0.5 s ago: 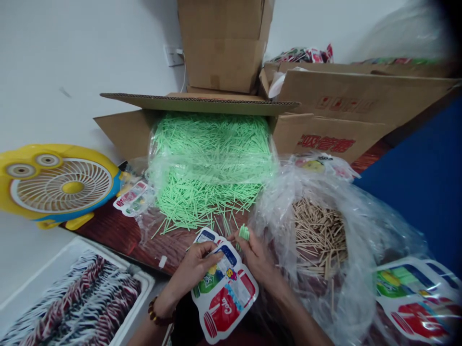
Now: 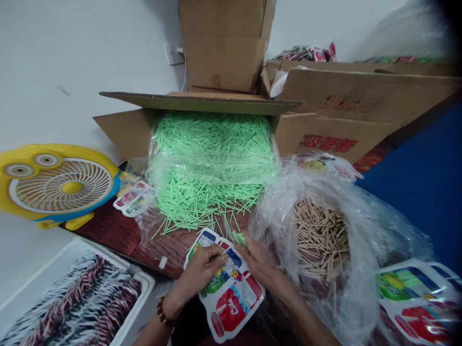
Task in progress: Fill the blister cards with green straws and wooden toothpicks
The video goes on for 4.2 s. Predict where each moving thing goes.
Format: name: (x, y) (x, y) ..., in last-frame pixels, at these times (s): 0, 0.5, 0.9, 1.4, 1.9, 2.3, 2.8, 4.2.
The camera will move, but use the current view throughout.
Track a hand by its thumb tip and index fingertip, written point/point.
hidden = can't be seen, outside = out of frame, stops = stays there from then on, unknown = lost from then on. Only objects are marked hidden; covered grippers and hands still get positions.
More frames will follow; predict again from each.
cola and lemon printed blister card: (230, 290) (243, 289) (244, 286) (245, 264) (254, 260) (267, 257) (285, 259) (276, 279)
bunch of green straws: (239, 239) (261, 239) (251, 244) (238, 249) (246, 249) (256, 245) (274, 244) (266, 261)
left hand: (227, 256)/(221, 270) (234, 254)/(229, 270) (235, 253)/(236, 257) (233, 244)/(236, 245) (244, 247)/(246, 243) (261, 254)/(260, 248) (285, 256)/(280, 249) (284, 267)/(275, 271)
right hand: (237, 244)/(238, 246) (257, 233)/(250, 234) (249, 242)/(247, 232) (251, 257)/(244, 237) (266, 249)/(268, 259) (280, 252)/(280, 250) (299, 250)/(303, 256) (303, 229)/(300, 215)

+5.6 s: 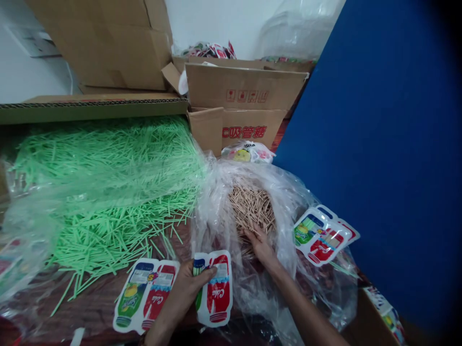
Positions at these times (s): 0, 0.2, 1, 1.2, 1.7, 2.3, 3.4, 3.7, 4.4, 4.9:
cola and lemon printed blister card: (209, 289) (209, 290) (208, 292) (208, 294) (207, 293) (221, 299) (214, 285) (211, 276) (212, 268) (217, 263)
bunch of wooden toothpicks: (253, 229) (252, 225) (255, 235) (253, 237) (255, 241) (256, 239) (231, 246) (217, 267) (222, 260) (229, 258)
left hand: (218, 268)/(215, 271) (217, 269)/(213, 271) (212, 272)/(210, 275) (212, 274)/(210, 276) (215, 275)/(212, 275) (228, 283)/(228, 286) (220, 273)/(221, 271) (214, 264)/(214, 264) (214, 263)/(210, 258) (226, 263)/(222, 260)
right hand: (247, 229)/(243, 230) (250, 226)/(244, 228) (253, 236)/(248, 236) (247, 243)/(244, 242) (251, 245)/(248, 245) (261, 232)/(259, 231) (233, 247)/(228, 231) (226, 258)/(217, 240) (222, 268)/(219, 256) (231, 266)/(232, 261)

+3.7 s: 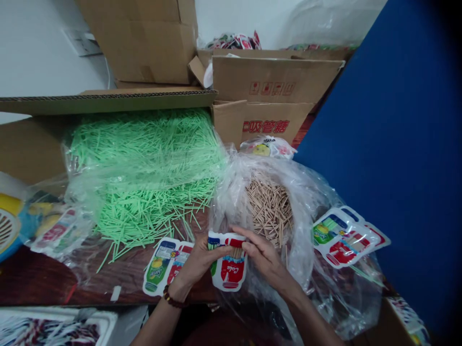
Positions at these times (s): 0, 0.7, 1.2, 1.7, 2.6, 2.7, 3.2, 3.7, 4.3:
cola and lemon printed blister card: (226, 260) (228, 253) (232, 250) (253, 243) (329, 234) (337, 233) stops
bunch of wooden toothpicks: (235, 251) (239, 245) (246, 244) hidden hidden hidden hidden hidden hidden
left hand: (232, 248)/(232, 249) (233, 247)/(228, 243) (244, 248)/(239, 245) (256, 249)/(251, 237) (191, 250)/(190, 244) (176, 253)/(174, 246) (157, 260)/(154, 254) (155, 263)/(155, 255) (152, 265)/(152, 258)
right hand: (245, 243)/(236, 227) (240, 252)/(237, 242) (249, 251)/(249, 247) (277, 246)/(273, 245) unknown

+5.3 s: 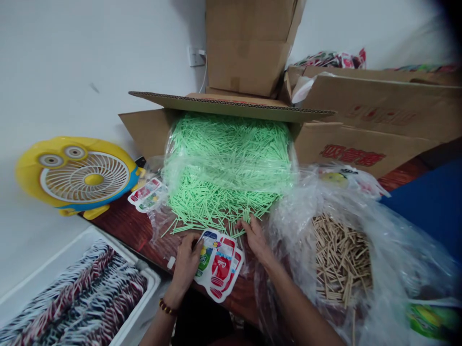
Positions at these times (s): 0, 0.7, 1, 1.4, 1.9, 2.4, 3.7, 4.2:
cola and lemon printed blister card: (214, 259) (207, 259) (205, 259) (210, 260) (214, 267) (220, 276) (241, 296) (245, 293)
bunch of green straws: (245, 217) (233, 233) (236, 229) (252, 224) (247, 234) (256, 233) (265, 238) (256, 247)
left hand: (203, 241)/(204, 243) (197, 242)/(198, 238) (195, 244)/(195, 241) (199, 245)/(199, 242) (203, 248)/(203, 245) (213, 254)/(211, 255) (235, 261)/(231, 274) (237, 260)/(238, 261)
right hand: (244, 222)/(239, 224) (242, 237)/(236, 237) (244, 233)/(239, 232) (247, 227)/(244, 225) (245, 234)/(243, 229) (252, 228)/(247, 229) (265, 233)/(254, 231) (257, 246)/(251, 235)

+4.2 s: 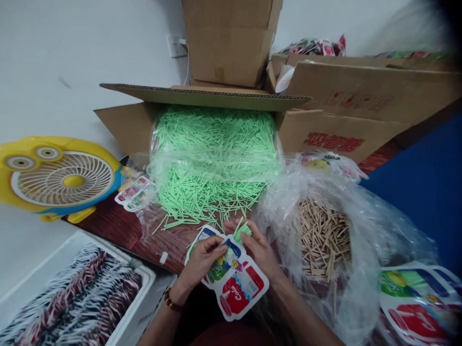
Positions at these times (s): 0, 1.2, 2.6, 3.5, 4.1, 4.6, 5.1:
cola and lemon printed blister card: (235, 278) (237, 251) (262, 270) (270, 271) (265, 268) stops
bunch of green straws: (242, 234) (228, 242) (255, 256) (260, 255) (254, 253) stops
left hand: (226, 248)/(228, 249) (225, 243)/(228, 233) (270, 258)/(266, 259) (276, 261)/(270, 261) (271, 258)/(264, 260) stops
right hand: (243, 233)/(237, 224) (240, 231)/(239, 238) (275, 251)/(280, 262) (311, 221)/(306, 219) (319, 225)/(314, 233) (325, 235)/(320, 234) (314, 230)/(310, 232)

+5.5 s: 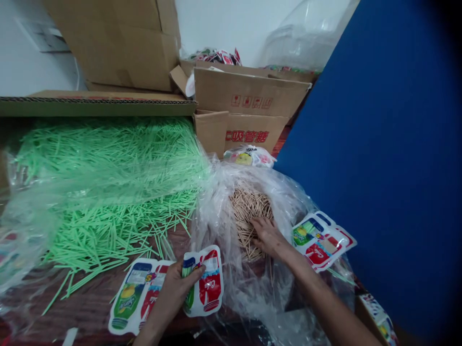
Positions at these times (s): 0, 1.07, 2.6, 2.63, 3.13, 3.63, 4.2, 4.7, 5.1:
cola and lemon printed blister card: (201, 282) (201, 284) (202, 277) (201, 277) (202, 281) (220, 286) (221, 291) (219, 285) (218, 280)
bunch of green straws: (188, 271) (188, 271) (188, 271) (187, 271) (188, 275) (205, 268) (207, 269) (205, 264) (204, 261)
bunch of wooden toothpicks: hidden (255, 219) (263, 225) (263, 224) (257, 241) (258, 232) (247, 240) (248, 240) (238, 239)
left hand: (204, 267)/(200, 271) (207, 267)/(202, 270) (208, 267)/(203, 269) (208, 267)/(203, 268) (209, 270)/(204, 273) (225, 271)/(221, 271) (226, 274)/(223, 272) unknown
right hand: (255, 238)/(249, 222) (252, 224)/(246, 226) (259, 228)/(253, 228) (261, 228)/(255, 227) (253, 243)/(249, 246) (263, 225)/(259, 223) (250, 234)/(247, 231) (248, 235)/(246, 233) (234, 241)/(229, 237)

